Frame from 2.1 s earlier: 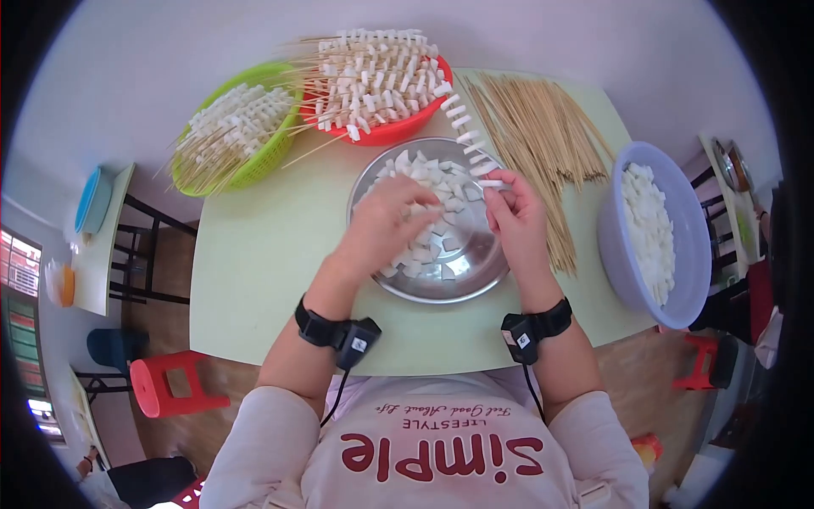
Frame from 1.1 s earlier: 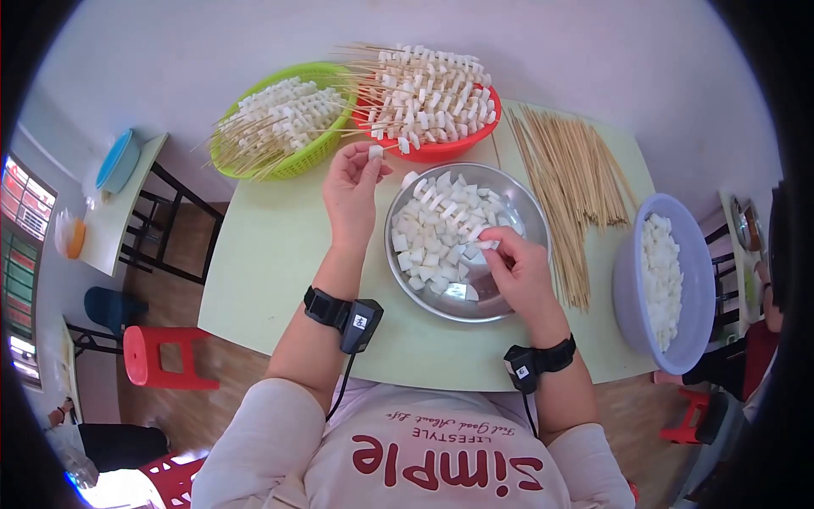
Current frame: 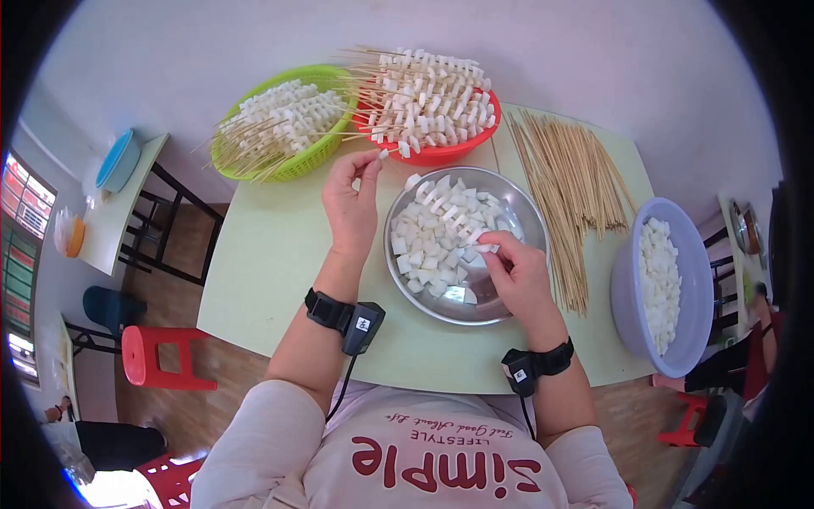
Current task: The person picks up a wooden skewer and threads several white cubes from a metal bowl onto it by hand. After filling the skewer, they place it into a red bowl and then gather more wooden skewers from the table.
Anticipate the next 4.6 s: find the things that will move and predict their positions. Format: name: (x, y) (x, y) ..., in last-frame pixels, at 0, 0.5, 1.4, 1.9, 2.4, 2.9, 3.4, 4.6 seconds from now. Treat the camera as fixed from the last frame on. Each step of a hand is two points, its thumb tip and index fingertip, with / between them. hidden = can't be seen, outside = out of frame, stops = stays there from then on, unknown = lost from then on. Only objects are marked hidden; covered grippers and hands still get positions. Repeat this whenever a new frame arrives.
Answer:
wooden skewer with white cubes: (443, 209) (443, 209) (445, 207) (447, 205) (449, 200) (462, 189) (460, 190) (440, 206)
white cube: (383, 154) (382, 156) (387, 156) (411, 168) (411, 164) (428, 147) (425, 150) (403, 176)
left hand: (376, 163)/(374, 156) (374, 162)/(372, 156) (379, 168)/(374, 161) (405, 180)/(399, 171) (406, 175)/(404, 162) (403, 231)/(398, 222) (412, 231)/(405, 220) (378, 164)/(370, 157)

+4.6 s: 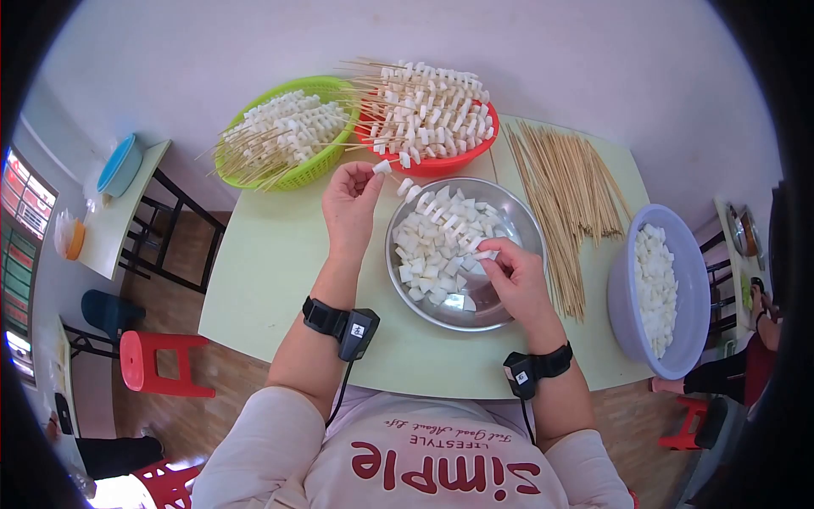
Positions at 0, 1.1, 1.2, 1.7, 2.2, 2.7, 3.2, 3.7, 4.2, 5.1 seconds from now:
wooden skewer with white cubes: (440, 216) (442, 215) (440, 213) (481, 192) (476, 192) (462, 198) (438, 214) stops
white cube: (404, 187) (411, 187) (410, 186) (460, 154) (454, 157) (439, 168) (403, 188) stops
white cube: (382, 167) (403, 179) (402, 177) (453, 145) (447, 148) (432, 159) (394, 181) stops
white cube: hidden hidden hidden hidden hidden hidden (377, 166) (382, 167) (387, 168) (393, 171)
left hand: (380, 175)/(372, 168) (397, 189)/(392, 180) (398, 189)/(393, 178) (407, 216)/(405, 206) (403, 250)/(407, 239) (423, 214)/(419, 209) (374, 171)/(371, 163) (379, 173)/(375, 166) (381, 179)/(376, 173) (382, 184)/(380, 175)
right hand: (486, 264)/(482, 250) (487, 264)/(483, 250) (486, 264)/(482, 251) (502, 246)/(501, 234) (500, 248)/(500, 237) (493, 251)/(492, 241) (485, 265)/(482, 250) stops

